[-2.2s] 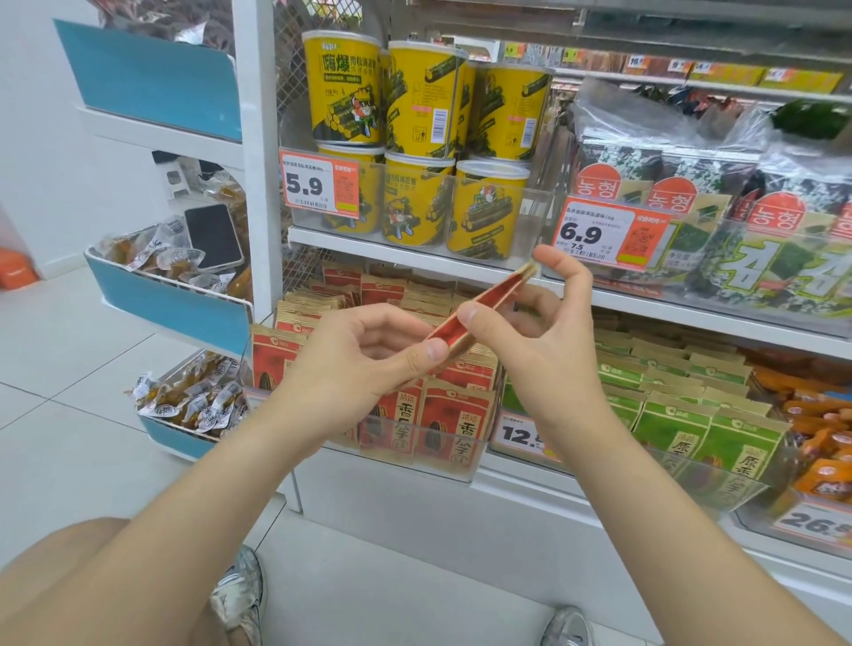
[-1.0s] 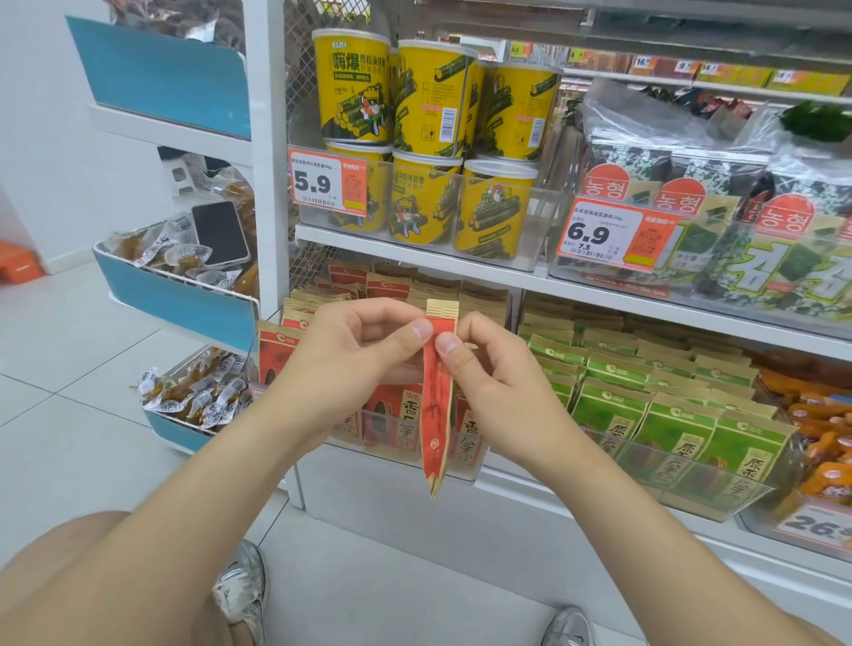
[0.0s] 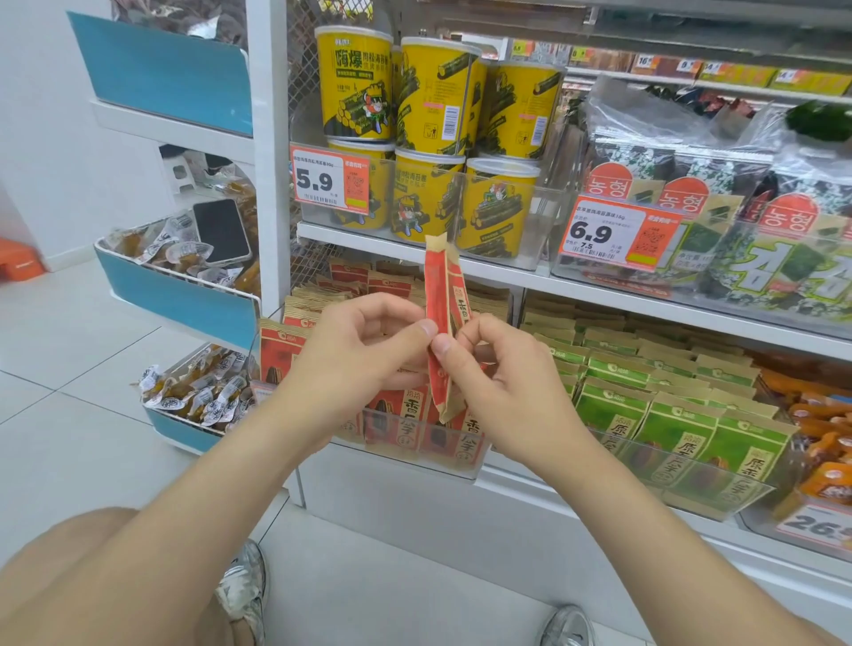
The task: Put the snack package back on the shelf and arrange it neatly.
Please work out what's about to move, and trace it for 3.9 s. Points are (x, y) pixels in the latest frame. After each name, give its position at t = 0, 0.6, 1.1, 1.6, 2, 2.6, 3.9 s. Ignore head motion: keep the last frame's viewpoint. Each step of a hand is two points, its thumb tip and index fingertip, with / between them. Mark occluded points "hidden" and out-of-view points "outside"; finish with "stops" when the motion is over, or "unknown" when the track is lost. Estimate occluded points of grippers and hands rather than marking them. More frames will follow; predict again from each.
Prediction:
red sunflower seed packet: (445, 324) (454, 309) (462, 295) (460, 302) (461, 302) (452, 307) (381, 276)
left hand: (425, 334)/(428, 328) (436, 363)/(441, 309) (442, 369)/(442, 314) (426, 372)/(439, 311) (429, 375)/(441, 311) (421, 371)/(437, 312) (342, 324)/(353, 307)
right hand: (443, 339)/(458, 369) (446, 331)/(459, 363) (445, 356)/(445, 378) (446, 359)/(454, 388) (447, 392)/(461, 399) (440, 384)/(445, 390) (396, 280)/(399, 260)

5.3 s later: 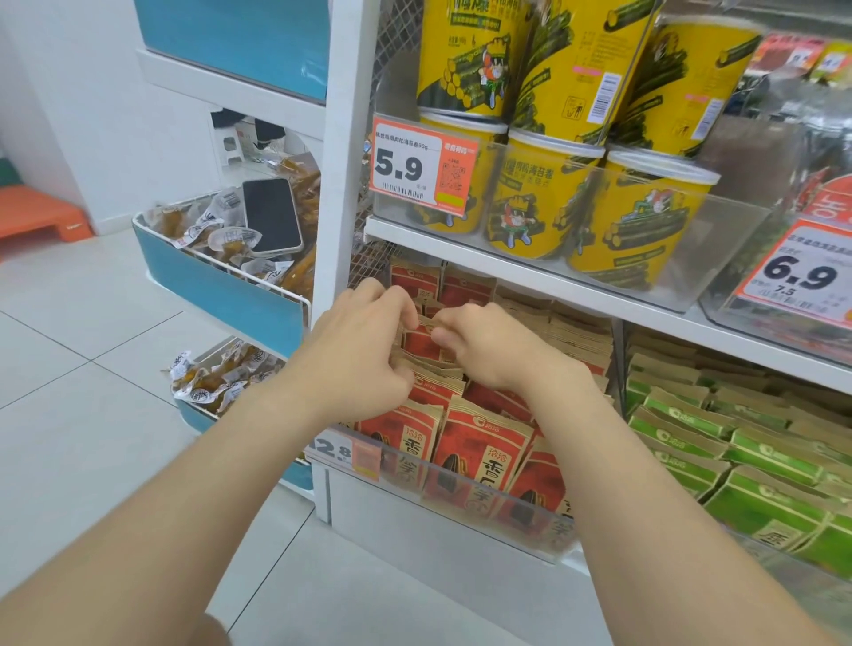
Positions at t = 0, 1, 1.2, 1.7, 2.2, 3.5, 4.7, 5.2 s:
red sunflower seed packet: hidden hidden (444, 332) (550, 320) (528, 438) (644, 366) (608, 345) (596, 373)
left hand: (401, 363)/(416, 326) (409, 356)/(428, 342) (412, 338)/(428, 324) (503, 263)/(519, 283) (542, 329)/(531, 356) (614, 405)/(625, 377) (554, 445)/(576, 354) (565, 439)/(580, 359)
right hand: (437, 330)/(452, 355) (472, 330)/(455, 334) (475, 327)/(465, 331) (651, 264)/(651, 239) (567, 355)/(563, 387) (657, 348)/(621, 419) (621, 389)/(569, 435) (622, 406)/(561, 457)

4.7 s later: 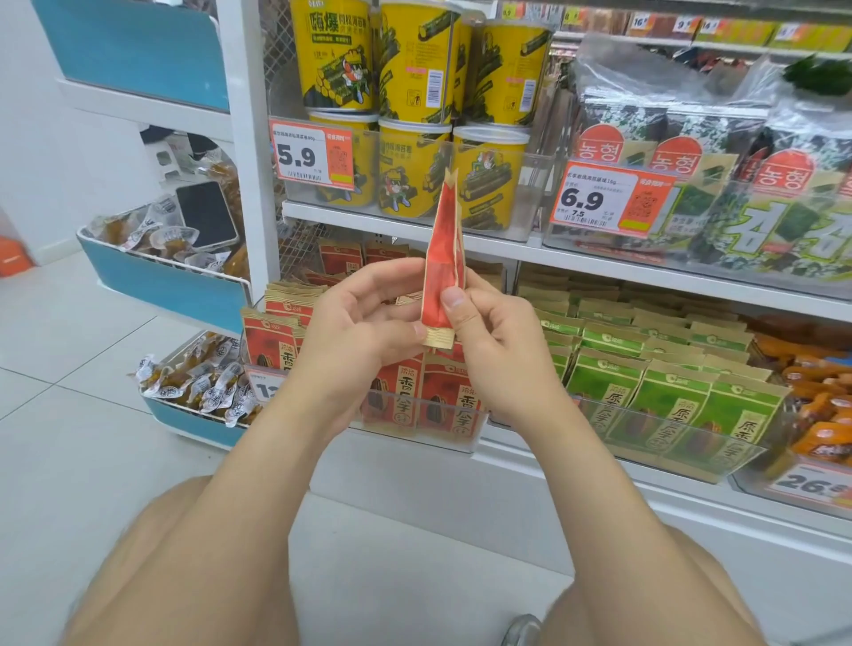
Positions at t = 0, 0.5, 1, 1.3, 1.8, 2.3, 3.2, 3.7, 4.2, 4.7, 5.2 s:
red sunflower seed packet: (443, 262) (436, 281) (434, 277) (424, 293) (414, 367) (427, 399) (412, 332) (414, 309) (375, 292) (397, 315) (414, 349)
left hand: (418, 337)/(424, 272) (421, 329)/(427, 275) (412, 285)/(446, 287) (398, 292)/(430, 293) (400, 304)/(404, 300) (421, 327)/(407, 340) (414, 364)/(392, 324) (370, 298)/(332, 285) (349, 263)/(338, 232) (360, 281)/(381, 263) (403, 317)/(418, 307)
right hand: (451, 289)/(434, 332) (450, 298)/(425, 345) (395, 342)/(449, 361) (429, 309)/(474, 254) (431, 316)/(431, 343) (430, 319)/(450, 369) (453, 296)/(461, 347) (454, 324)/(474, 261) (385, 338)/(423, 299) (403, 324)/(438, 261) (434, 340)/(428, 294)

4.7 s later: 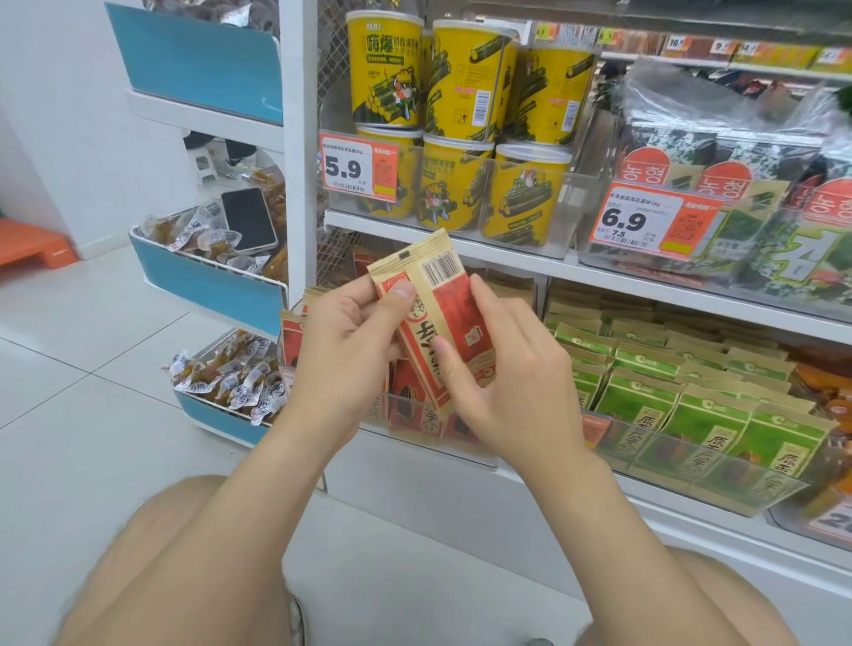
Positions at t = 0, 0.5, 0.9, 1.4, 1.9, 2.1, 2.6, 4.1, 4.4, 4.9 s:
red sunflower seed packet: (438, 326) (452, 360) (450, 376) (451, 372) (458, 379) (457, 380) (441, 374) (460, 380) (439, 351) (438, 327)
left hand: (405, 291)/(426, 275) (444, 328)/(460, 320) (443, 326)/(459, 323) (440, 333)/(464, 324) (450, 336)/(468, 328) (450, 333)/(467, 325) (432, 315)/(447, 295) (444, 325)/(438, 309) (411, 300)/(410, 292) (397, 296)/(394, 288)
right hand: (444, 335)/(480, 276) (472, 352)/(468, 306) (462, 328)/(466, 330) (475, 320)/(467, 326) (476, 320)/(460, 330) (478, 317)/(458, 328) (449, 346)/(454, 345) (465, 310)/(453, 331) (447, 314)/(425, 295) (465, 330)/(451, 313)

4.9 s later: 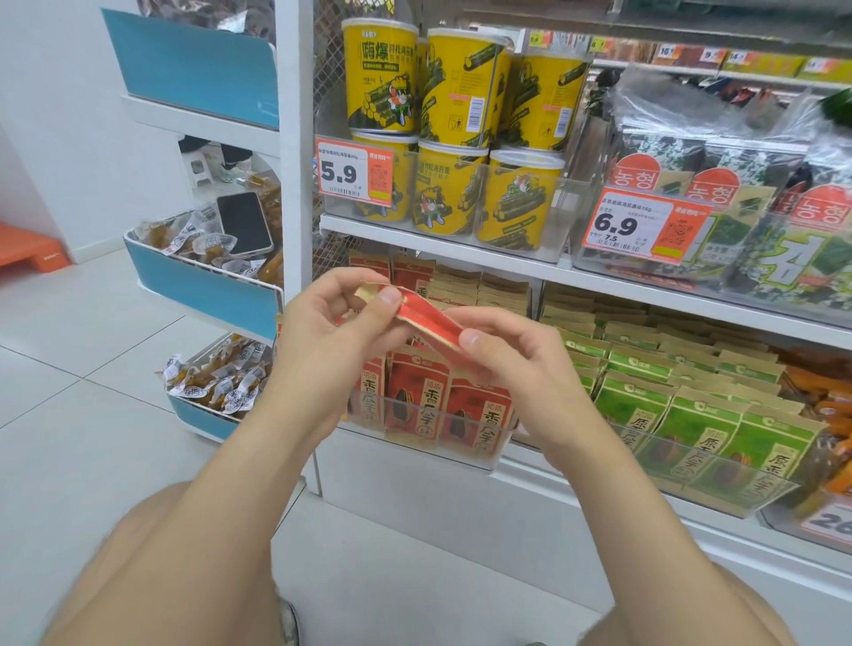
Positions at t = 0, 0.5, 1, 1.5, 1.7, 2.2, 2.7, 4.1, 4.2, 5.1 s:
red sunflower seed packet: (433, 330) (486, 349) (460, 386) (449, 368) (441, 347) (447, 328) (468, 340) (433, 262) (410, 262) (385, 297)
left hand: (392, 299)/(390, 292) (450, 375)/(446, 373) (442, 335)/(432, 369) (432, 319)/(432, 349) (421, 308)/(429, 329) (431, 313)/(435, 346) (434, 335)/(436, 338) (348, 312)/(360, 297) (355, 323)/(366, 307) (352, 315)/(365, 305)
right hand: (459, 333)/(446, 316) (507, 290)/(554, 286) (468, 312)/(457, 333) (450, 325)/(445, 324) (442, 327)/(437, 316) (475, 303)/(465, 291) (477, 297)/(475, 299) (462, 237)/(463, 263) (430, 251)/(427, 260) (403, 280)/(397, 278)

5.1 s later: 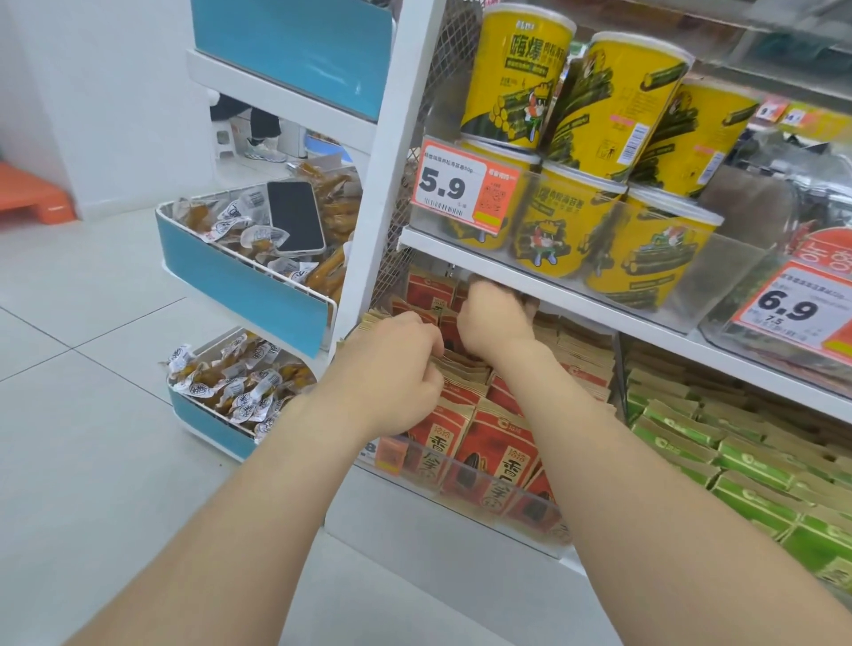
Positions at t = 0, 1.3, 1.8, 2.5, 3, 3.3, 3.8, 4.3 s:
red sunflower seed packet: hidden (500, 307) (595, 353) (636, 433) (585, 455) (568, 455) (568, 399) (605, 406)
left hand: (432, 356)/(443, 343) (468, 328)/(464, 316) (560, 299)/(560, 331) (680, 345)/(659, 334) (609, 371)/(626, 389) (590, 373)/(590, 379) (556, 342)/(557, 358) (606, 457)/(604, 359)
right hand: (479, 315)/(470, 311) (563, 260)/(557, 263) (640, 310)/(629, 315) (689, 337)/(649, 339) (633, 377)/(614, 381) (614, 396)/(598, 398) (576, 446)/(589, 410) (617, 419)/(605, 423)

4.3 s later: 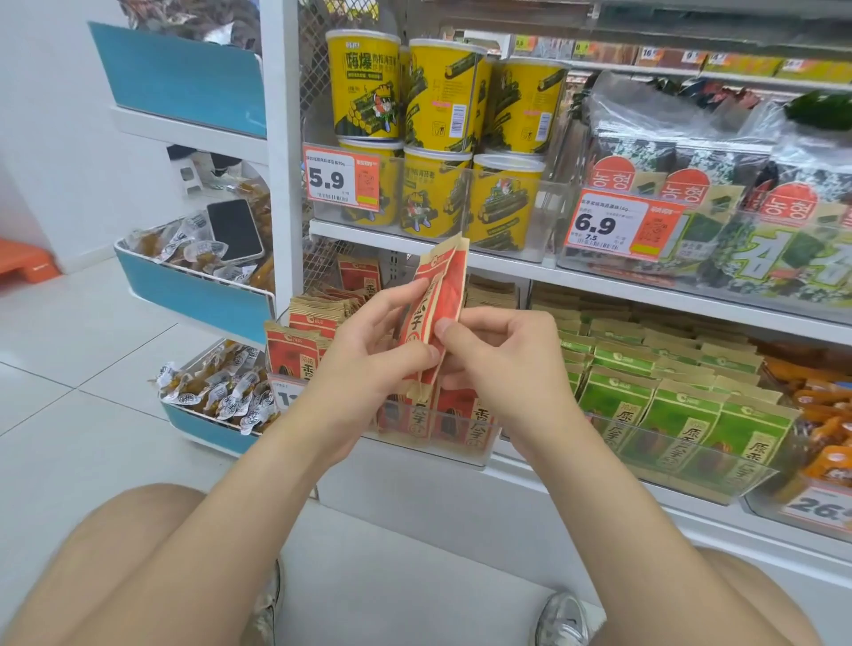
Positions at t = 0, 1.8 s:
red sunflower seed packet: (433, 317) (402, 312)
left hand: (432, 351)/(433, 285) (421, 307)/(402, 278)
right hand: (445, 325)/(431, 328) (429, 346)/(424, 346)

